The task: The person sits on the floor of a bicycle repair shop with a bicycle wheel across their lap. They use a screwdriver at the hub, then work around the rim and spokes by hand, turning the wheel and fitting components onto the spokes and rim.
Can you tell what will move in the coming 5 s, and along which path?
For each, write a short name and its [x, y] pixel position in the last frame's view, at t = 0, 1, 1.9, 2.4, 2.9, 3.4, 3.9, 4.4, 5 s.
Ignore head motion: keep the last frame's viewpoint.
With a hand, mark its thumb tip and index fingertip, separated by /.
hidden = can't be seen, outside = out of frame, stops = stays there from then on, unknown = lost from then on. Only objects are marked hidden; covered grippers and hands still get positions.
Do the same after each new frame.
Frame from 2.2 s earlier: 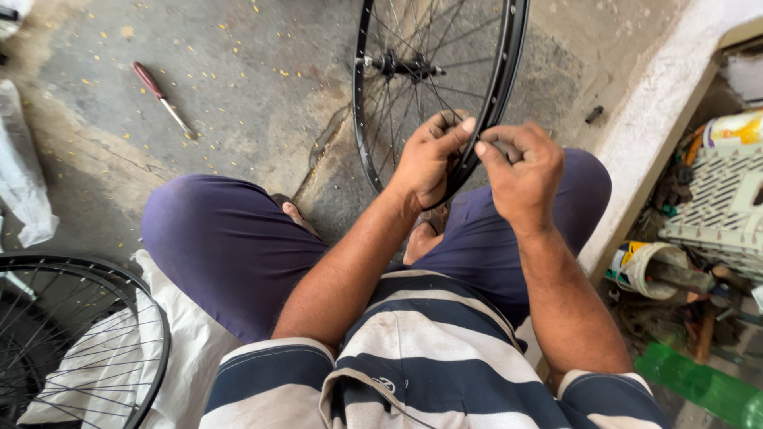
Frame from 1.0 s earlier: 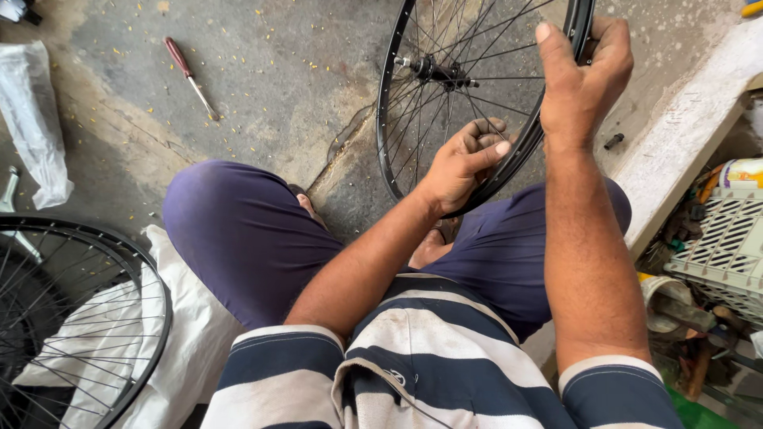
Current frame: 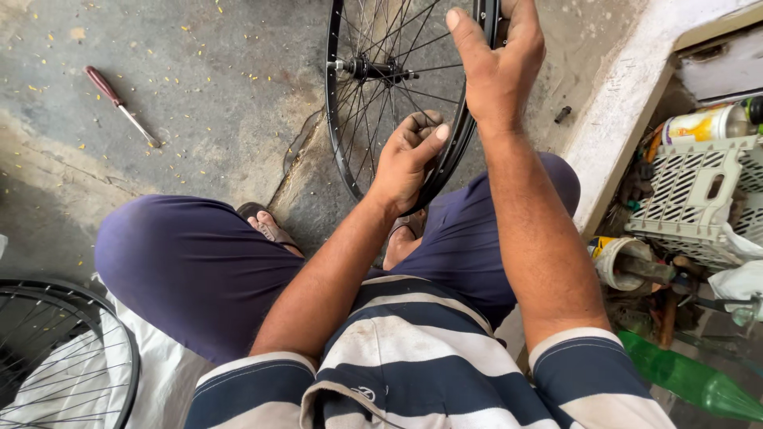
black spoked bicycle wheel: [403, 72] [371, 75] [378, 70] [382, 75] [395, 72] [390, 67] [406, 84] stops
left hand: [443, 130]/[439, 118] [348, 105]/[339, 107] [344, 94]/[338, 95] [336, 133]/[322, 105] [389, 157]/[371, 170] [419, 156]/[409, 141] [450, 123]/[442, 112] [445, 128]/[437, 117] [448, 130]/[440, 118]
right hand: [457, 16]/[478, 14] [399, 28]/[427, 2] [408, 25]/[435, 24] [417, 20]/[439, 2] [442, 9]/[466, 9] outside/[477, 5] [491, 141]/[488, 132] [492, 159]/[490, 157] [462, 150]/[471, 146]

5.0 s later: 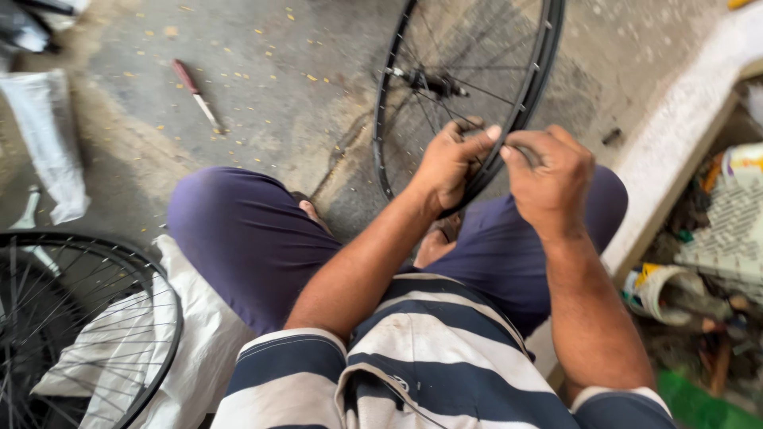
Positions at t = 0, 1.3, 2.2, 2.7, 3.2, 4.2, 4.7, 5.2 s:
black spoked bicycle wheel: [459, 83] [455, 71] [452, 85] [446, 83] [447, 87] [443, 90] [448, 85] [453, 81]
left hand: [493, 130]/[486, 121] [488, 136]/[482, 119] [504, 137]/[487, 141] [503, 142]/[511, 133] [493, 134]/[494, 131] [491, 126]/[491, 133] [447, 125]/[436, 124] [484, 143]/[483, 140]
right hand: [507, 148]/[516, 143] [511, 192]/[507, 179] [546, 27]/[566, 42] [518, 17]/[547, 32] [504, 0]/[535, 17] outside/[519, 21] unknown

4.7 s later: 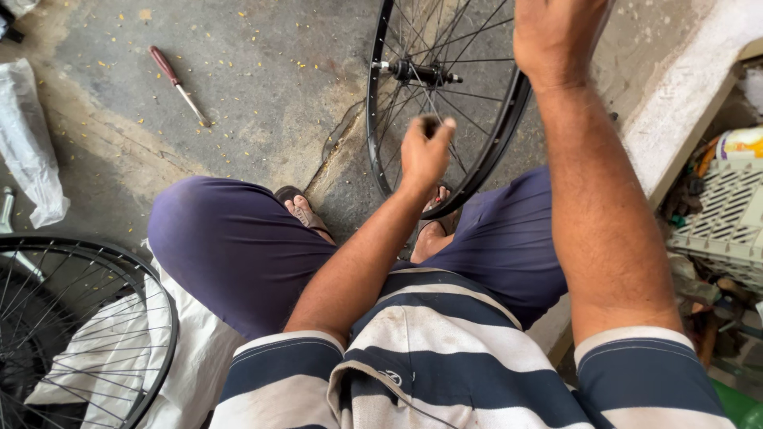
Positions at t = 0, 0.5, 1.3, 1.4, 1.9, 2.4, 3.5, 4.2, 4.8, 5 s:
black spoked bicycle wheel: [450, 75] [453, 70] [453, 73] [455, 74] [459, 75] [455, 72] [452, 73] [448, 70] [439, 60] [433, 57]
left hand: [446, 115]/[434, 114] [486, 136]/[485, 132] [491, 125]/[489, 115] [491, 125]/[489, 116] [494, 132]/[492, 117] [491, 127]/[487, 115] [487, 127]/[485, 114] [494, 121]/[488, 115] [403, 104]/[382, 93] [409, 108]/[401, 110]

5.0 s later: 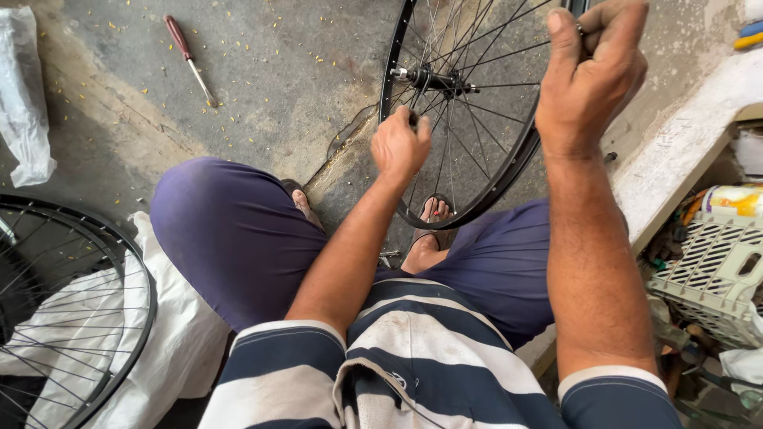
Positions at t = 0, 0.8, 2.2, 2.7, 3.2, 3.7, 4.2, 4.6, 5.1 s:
black spoked bicycle wheel: [463, 82] [459, 86] [463, 83] [458, 96] [457, 99] [466, 93] [466, 86] [468, 82] [463, 80]
left hand: [423, 122]/[415, 121] [462, 133]/[445, 123] [531, 147]/[530, 143] [542, 143]/[541, 146] [545, 149]/[550, 156] [542, 145]/[533, 140] [528, 145]/[523, 136] [531, 145]/[523, 131] [526, 141]/[521, 126]
right hand: [561, 12]/[582, 30] outside/[582, 6] [557, 188]/[560, 187] [542, 175]/[537, 167] [549, 171]/[549, 170] [563, 141]/[566, 138] [560, 54]/[556, 52] [570, 53]/[567, 48] [564, 51]/[561, 46]

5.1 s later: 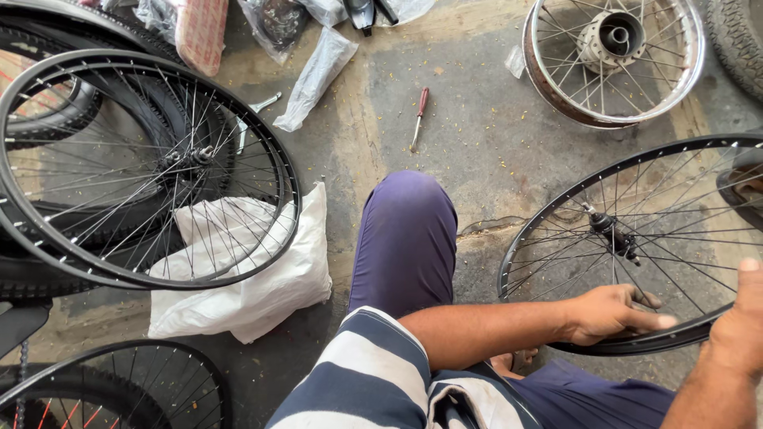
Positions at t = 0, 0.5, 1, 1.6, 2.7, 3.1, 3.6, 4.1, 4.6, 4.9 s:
black spoked bicycle wheel: [632, 241] [636, 238] [635, 236] [636, 234] [649, 256] [647, 255] [649, 256] [650, 258] [659, 259] [649, 259]
left hand: [676, 320]/[669, 308] [673, 321]/[663, 308] [670, 315]/[661, 305] [661, 309]/[638, 297] [646, 316]/[649, 313] [646, 310]/[647, 307] [647, 313]/[648, 308] [649, 317]/[651, 311] [646, 320]/[651, 312] [648, 326]/[650, 316]
right hand: [749, 271]/[744, 266] [750, 267]/[744, 265] [749, 259]/[744, 267] [755, 255]/[756, 265] [654, 357]/[660, 346] [636, 370]/[643, 361] [657, 371]/[665, 373] [659, 344]/[672, 345] [663, 340]/[678, 343] [668, 357]/[679, 356]

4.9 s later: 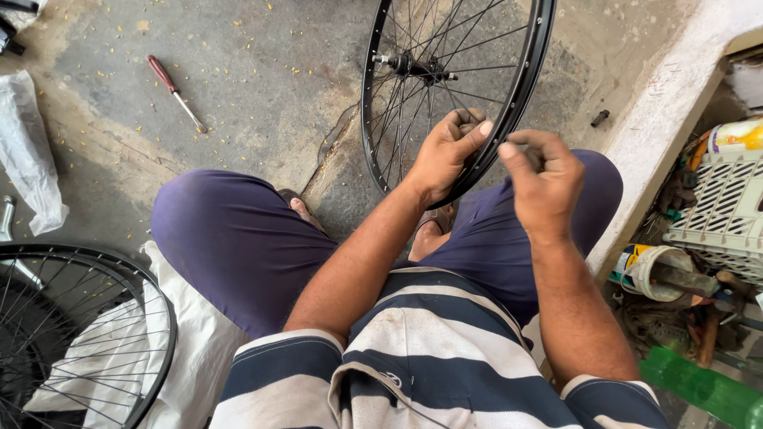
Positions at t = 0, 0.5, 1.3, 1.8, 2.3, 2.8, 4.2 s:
black spoked bicycle wheel: [446, 69] [442, 70] [440, 68] [432, 64] [417, 54] [420, 44] [416, 42]
left hand: [484, 129]/[483, 116] [480, 124]/[477, 112] [481, 126]/[479, 112] [484, 125]/[483, 108] [467, 96]/[464, 107] [404, 106]/[398, 100] [389, 94]/[388, 66]
right hand: [507, 146]/[513, 138] [515, 172]/[508, 152] [535, 142]/[533, 134] outside outside outside outside

